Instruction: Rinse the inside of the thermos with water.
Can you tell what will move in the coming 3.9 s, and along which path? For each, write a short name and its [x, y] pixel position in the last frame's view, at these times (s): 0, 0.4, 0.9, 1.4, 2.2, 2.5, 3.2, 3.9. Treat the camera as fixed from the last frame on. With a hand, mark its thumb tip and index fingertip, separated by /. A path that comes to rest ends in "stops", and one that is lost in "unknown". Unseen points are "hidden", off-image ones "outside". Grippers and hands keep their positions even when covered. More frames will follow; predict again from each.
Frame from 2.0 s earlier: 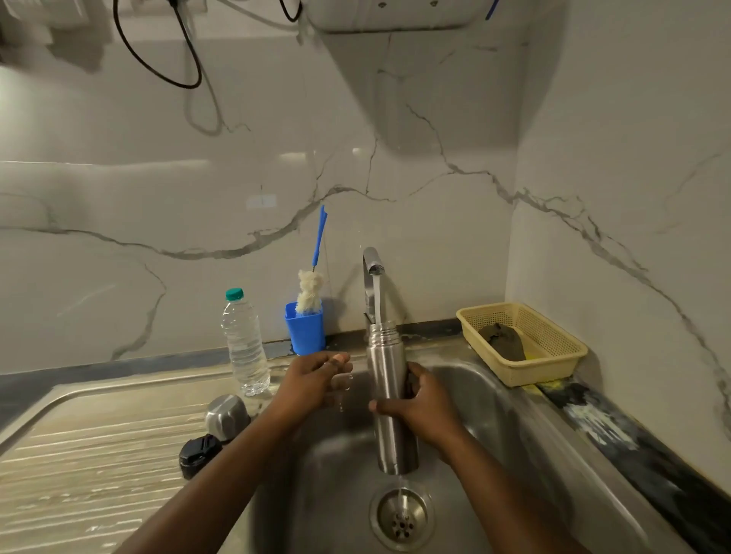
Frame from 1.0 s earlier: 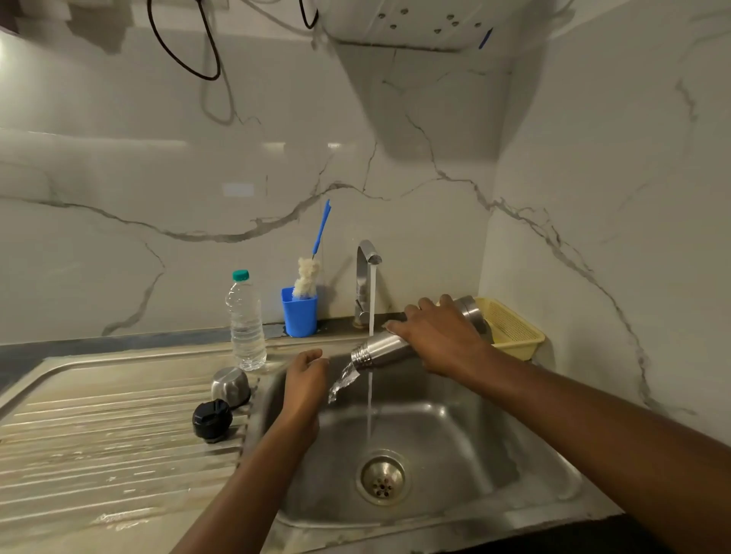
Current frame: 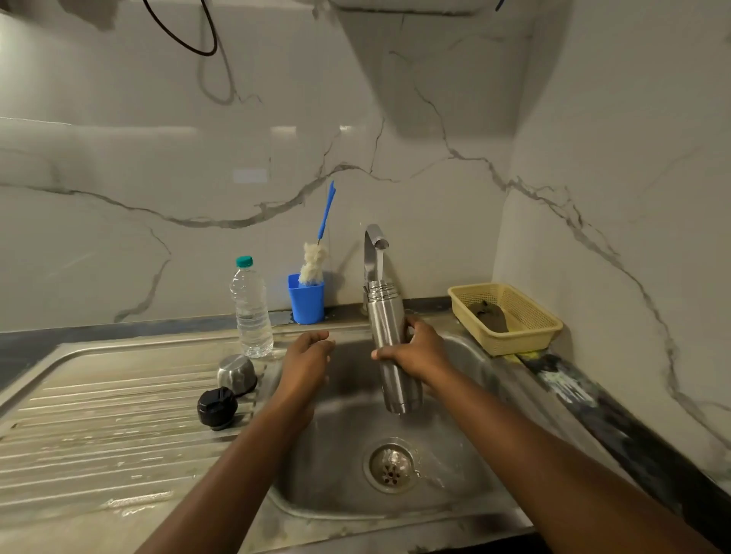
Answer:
stainless steel thermos: [392, 347] [398, 342] [427, 328] [424, 321] [381, 344] [398, 373] [421, 356] [421, 322]
left hand: [329, 338]/[329, 331] [324, 335]/[325, 326] [319, 340]/[315, 331] [326, 334]/[322, 328] [340, 301]/[344, 301] [339, 303]/[341, 300] [369, 288]/[379, 291] [385, 358]/[392, 331]
right hand: [368, 356]/[399, 316] [378, 351]/[404, 308] [427, 341]/[401, 308] [424, 336]/[396, 300] [359, 350]/[379, 331] [380, 385]/[392, 344] [411, 378]/[413, 334] [420, 340]/[400, 317]

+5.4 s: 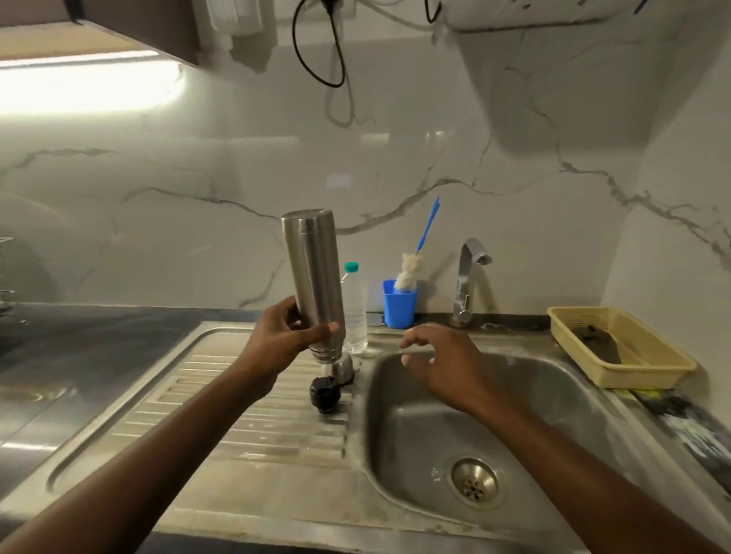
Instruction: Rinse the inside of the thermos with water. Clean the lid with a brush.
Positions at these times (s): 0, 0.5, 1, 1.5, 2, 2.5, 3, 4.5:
stainless steel thermos: [315, 283] [243, 344] stops
black thermos lid: [326, 393] [326, 393] [326, 393] [326, 393] [329, 384] [394, 351] stops
blue and white bottle brush: [411, 263] [411, 263] [411, 263] [411, 263] [411, 263] [411, 263] [408, 259] [472, 346]
left hand: [335, 330]/[325, 306] [262, 383]/[251, 362] [261, 384]/[246, 362] [297, 391]/[281, 368] [345, 401]/[332, 377] [414, 360]/[394, 335] [409, 369]/[388, 341] [404, 362]/[391, 335]
right hand: [405, 359]/[402, 347] [370, 376]/[369, 369] [377, 375]/[374, 369] [380, 374]/[378, 369] [405, 372]/[402, 366] [418, 283]/[429, 279] [403, 234]/[415, 242] [517, 335]/[506, 348]

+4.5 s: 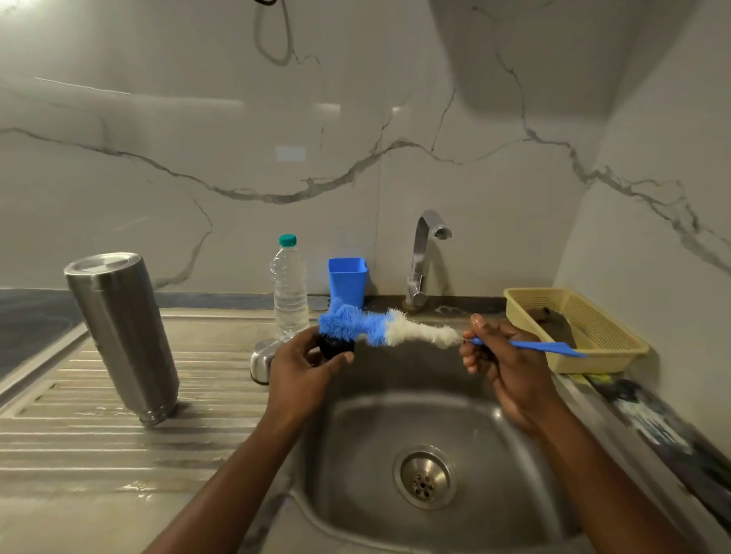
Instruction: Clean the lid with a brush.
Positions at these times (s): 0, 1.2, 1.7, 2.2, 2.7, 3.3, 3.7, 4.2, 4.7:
black thermos lid: [335, 346] [342, 347] [331, 339] [344, 349] [339, 339] [354, 352] [360, 354] [336, 337] [346, 342]
left hand: [349, 354]/[334, 323] [355, 356]/[341, 326] [338, 344]/[331, 326] [351, 346]/[343, 330] [340, 340]/[334, 324] [350, 353]/[345, 331] [356, 351]/[348, 333] [324, 337]/[327, 325] [331, 340]/[335, 328]

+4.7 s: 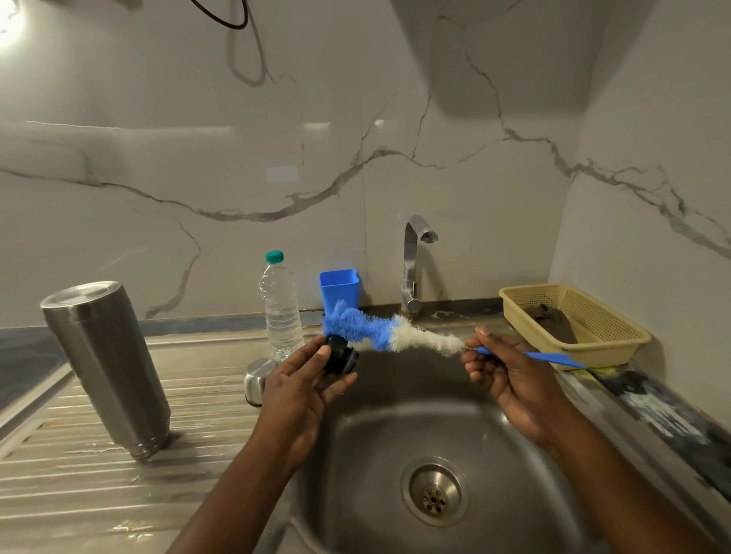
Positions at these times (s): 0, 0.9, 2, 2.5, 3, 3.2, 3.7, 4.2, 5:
black thermos lid: [339, 355] [344, 358] [324, 350] [320, 346] [322, 346] [334, 352] [322, 344] [337, 351] [331, 352]
left hand: [323, 355]/[327, 342] [338, 361]/[335, 342] [313, 355]/[315, 341] [311, 347]/[318, 345] [313, 350]/[319, 346] [324, 353]/[331, 350] [316, 348]/[322, 344] [326, 355]/[332, 350] [322, 356]/[327, 351]
right hand: [484, 330]/[467, 341] [478, 331]/[460, 342] [489, 327]/[472, 339] [479, 331]/[461, 342] [480, 330]/[461, 340] [471, 335]/[450, 345] [474, 334]/[454, 345] [470, 335]/[450, 344] [471, 324]/[455, 336]

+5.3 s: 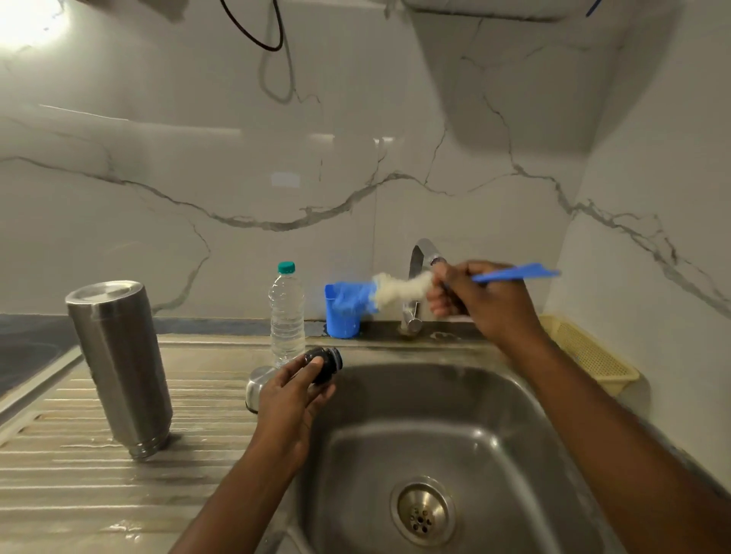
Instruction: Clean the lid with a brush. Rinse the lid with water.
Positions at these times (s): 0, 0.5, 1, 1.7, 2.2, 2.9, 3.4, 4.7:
black thermos lid: [323, 363] [328, 366] [328, 369] [360, 358] [419, 337] [437, 326] stops
blue and white bottle brush: [411, 288] [362, 241] [346, 264] [353, 261] stops
left hand: [319, 365]/[317, 358] [325, 366]/[320, 357] [328, 368]/[321, 358] [353, 354]/[348, 343] [426, 324]/[420, 326] [414, 304]/[417, 301] [416, 313]/[426, 320] [413, 334]/[428, 341]
right hand: [442, 267]/[436, 284] [369, 202]/[376, 219] [348, 241]/[355, 245] [409, 221]/[406, 220] [412, 356]/[425, 320] [436, 340]/[442, 319] [427, 335]/[434, 317] [432, 331]/[436, 305]

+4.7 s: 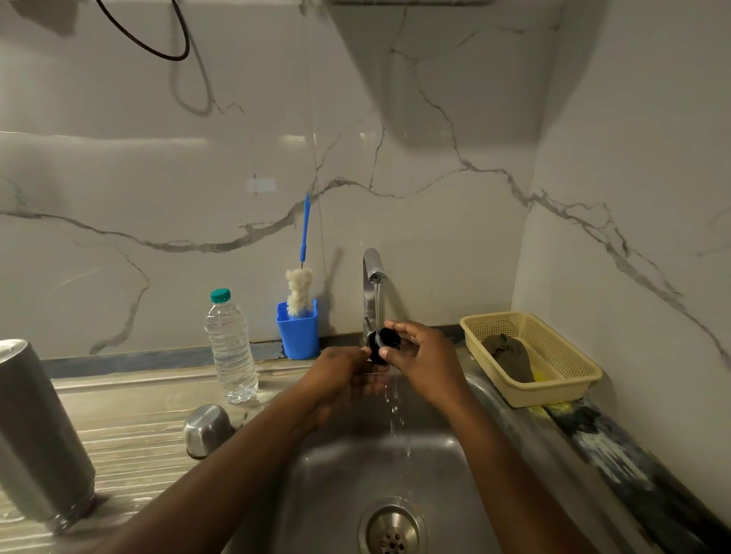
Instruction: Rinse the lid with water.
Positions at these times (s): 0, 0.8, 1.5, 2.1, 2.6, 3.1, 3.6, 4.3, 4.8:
black thermos lid: [384, 344] [380, 343] [380, 348] [382, 346] [371, 346] [383, 345] [381, 348] [408, 349] [399, 350]
left hand: [364, 353]/[381, 359] [376, 358]/[377, 342] [360, 357]/[373, 346] [372, 350]/[373, 334] [356, 342]/[365, 350] [361, 354]/[383, 364] [345, 350]/[351, 353] [357, 336]/[367, 320] [367, 363]/[378, 324]
right hand: [382, 349]/[386, 319] [388, 335]/[390, 317] [378, 346]/[389, 329] [377, 364]/[383, 331] [374, 350]/[381, 326] [374, 361]/[383, 322] [370, 362]/[385, 326] [395, 362]/[396, 323] [389, 360]/[396, 331]

